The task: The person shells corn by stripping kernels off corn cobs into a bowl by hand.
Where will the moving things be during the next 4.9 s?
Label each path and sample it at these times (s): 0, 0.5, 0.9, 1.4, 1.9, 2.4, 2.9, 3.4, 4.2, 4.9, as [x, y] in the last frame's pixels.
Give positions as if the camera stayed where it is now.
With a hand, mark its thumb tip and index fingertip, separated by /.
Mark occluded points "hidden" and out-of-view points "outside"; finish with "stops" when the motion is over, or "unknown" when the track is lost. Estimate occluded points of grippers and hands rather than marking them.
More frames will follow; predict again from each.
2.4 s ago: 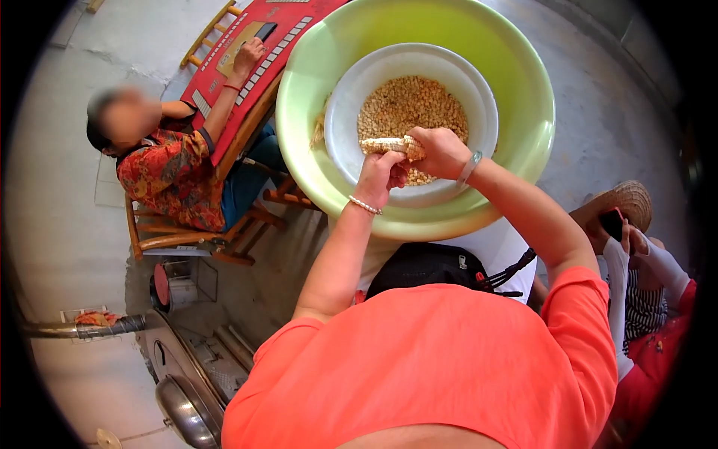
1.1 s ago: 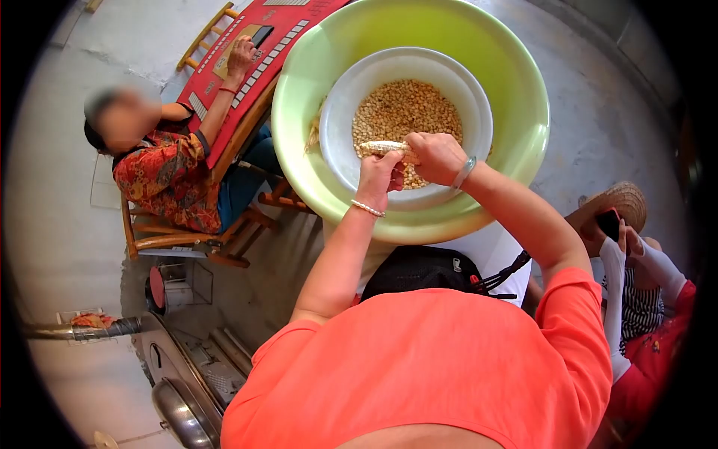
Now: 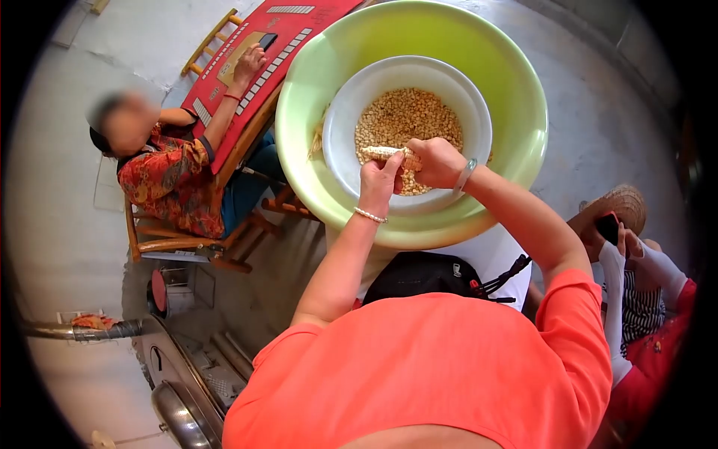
left hand: [399, 150]/[400, 161] [400, 153]/[402, 166] [400, 159]/[403, 165] [400, 155]/[402, 167] [397, 157]/[398, 161] [396, 162]/[398, 158] [378, 148]/[387, 156] [384, 148]/[390, 156] [390, 149]/[388, 158] [398, 149]/[401, 164]
right hand: [420, 167]/[415, 155] [420, 167]/[418, 157] [419, 165]/[416, 155] [420, 168]/[415, 157] [410, 181]/[409, 165] [408, 182]/[407, 166] [408, 181]/[409, 162] [414, 183]/[413, 169] [411, 171]/[408, 148] [417, 174]/[412, 163]

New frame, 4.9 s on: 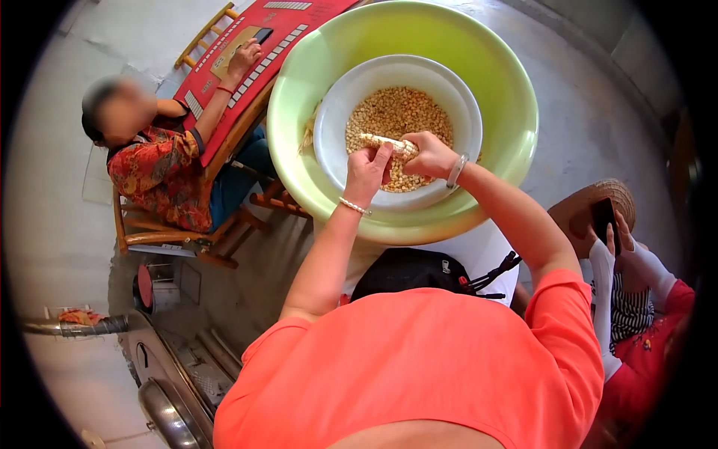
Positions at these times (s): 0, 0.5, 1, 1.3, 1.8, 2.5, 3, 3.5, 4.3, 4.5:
partly shelled corn cob: [389, 144] [392, 140] [391, 145] [392, 144] [396, 130] [405, 123] [403, 139] [397, 134] [408, 143] [418, 141]
left hand: [389, 143]/[392, 159] [389, 148]/[395, 155] [388, 146]/[389, 153] [387, 144]/[392, 155] [392, 152]/[396, 159] [376, 130]/[383, 137] [395, 133]/[398, 149] [388, 143]/[394, 140] [391, 143]/[401, 155] [393, 145]/[396, 149]
right hand: [407, 168]/[403, 158] [408, 167]/[402, 158] [407, 171]/[402, 161] [410, 173]/[405, 164] [408, 156]/[408, 152] [415, 150]/[419, 144] [420, 164]/[416, 164] [412, 162]/[408, 155] [422, 175]/[426, 172] [429, 171]/[434, 167]

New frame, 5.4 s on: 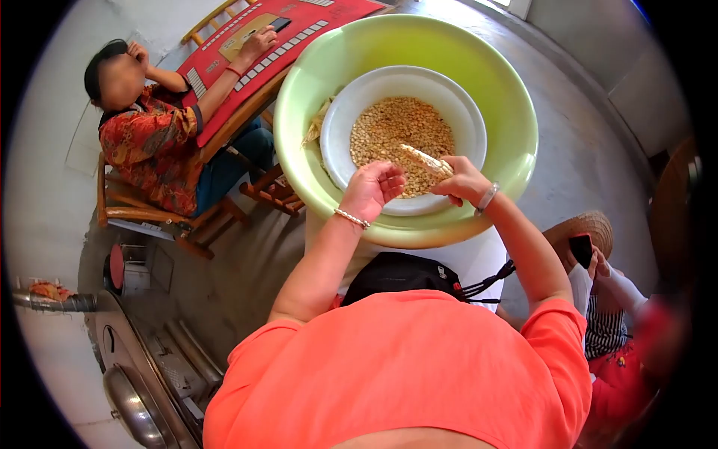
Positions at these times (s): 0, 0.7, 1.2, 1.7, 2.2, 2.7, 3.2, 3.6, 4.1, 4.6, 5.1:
partly shelled corn cob: [429, 162] [430, 158] [430, 158] [432, 157] [433, 154] [432, 154] [430, 157] [421, 166] [419, 165] [411, 167] [396, 154]
left hand: [386, 166]/[391, 166] [389, 165]/[395, 166] [391, 166]/[397, 167] [233, 95]/[272, 85] [341, 135]/[357, 137] [404, 166]/[416, 171] [406, 169]/[416, 173] [425, 164]/[419, 176] [417, 158]/[414, 180] [407, 159]/[405, 175] [394, 150]/[395, 162]
right hand: [434, 190]/[437, 179] [433, 186]/[436, 173] [434, 187]/[436, 174] [435, 186]/[436, 172] [437, 186]/[438, 172] [435, 183]/[436, 168] [437, 186]/[437, 175] [434, 200]/[433, 187] [428, 198]/[430, 186] [422, 198]/[425, 182] [405, 187]/[409, 175]

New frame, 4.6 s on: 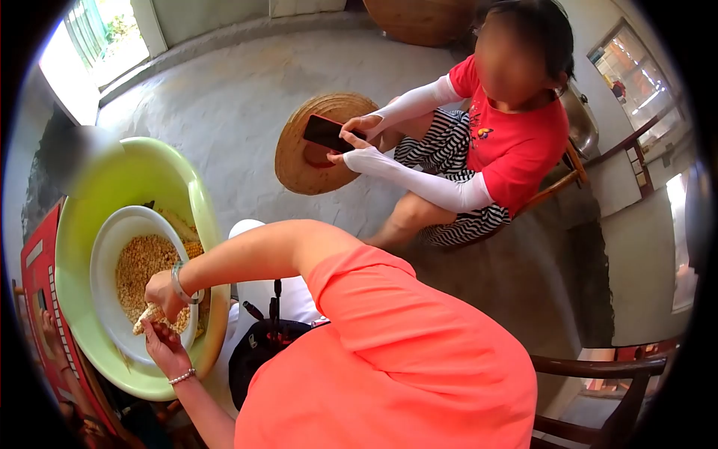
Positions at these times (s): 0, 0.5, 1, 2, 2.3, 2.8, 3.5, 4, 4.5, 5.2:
partly shelled corn cob: [148, 318] [140, 318] [139, 309] [136, 311] [132, 307] [140, 324] stops
right hand: [176, 321]/[168, 308] [167, 327]/[161, 314] [158, 313]/[151, 302] [158, 318]/[150, 312] [155, 319]/[144, 309] [161, 331]/[145, 325] [160, 326]/[145, 316] [165, 323]/[148, 318] [163, 321]/[147, 317] [163, 311]/[151, 304]

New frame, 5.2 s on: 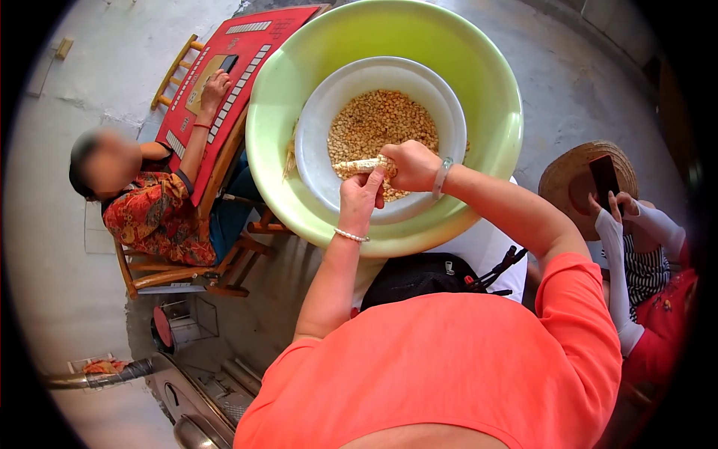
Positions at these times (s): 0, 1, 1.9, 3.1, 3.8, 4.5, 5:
partly shelled corn cob: [366, 166] [368, 157] [370, 156] [369, 151] [368, 164] stops
left hand: [380, 165]/[382, 184] [375, 158]/[381, 173] [382, 167]/[377, 163] [372, 159]/[382, 167] [378, 160]/[380, 180] [371, 166]/[378, 172] [375, 161]/[380, 179]
right hand: [394, 178]/[387, 161] [393, 168]/[397, 159] [395, 165]/[398, 157] [387, 174]/[379, 155] [394, 179]/[387, 166] [386, 178]/[371, 157] [398, 175]/[383, 161]

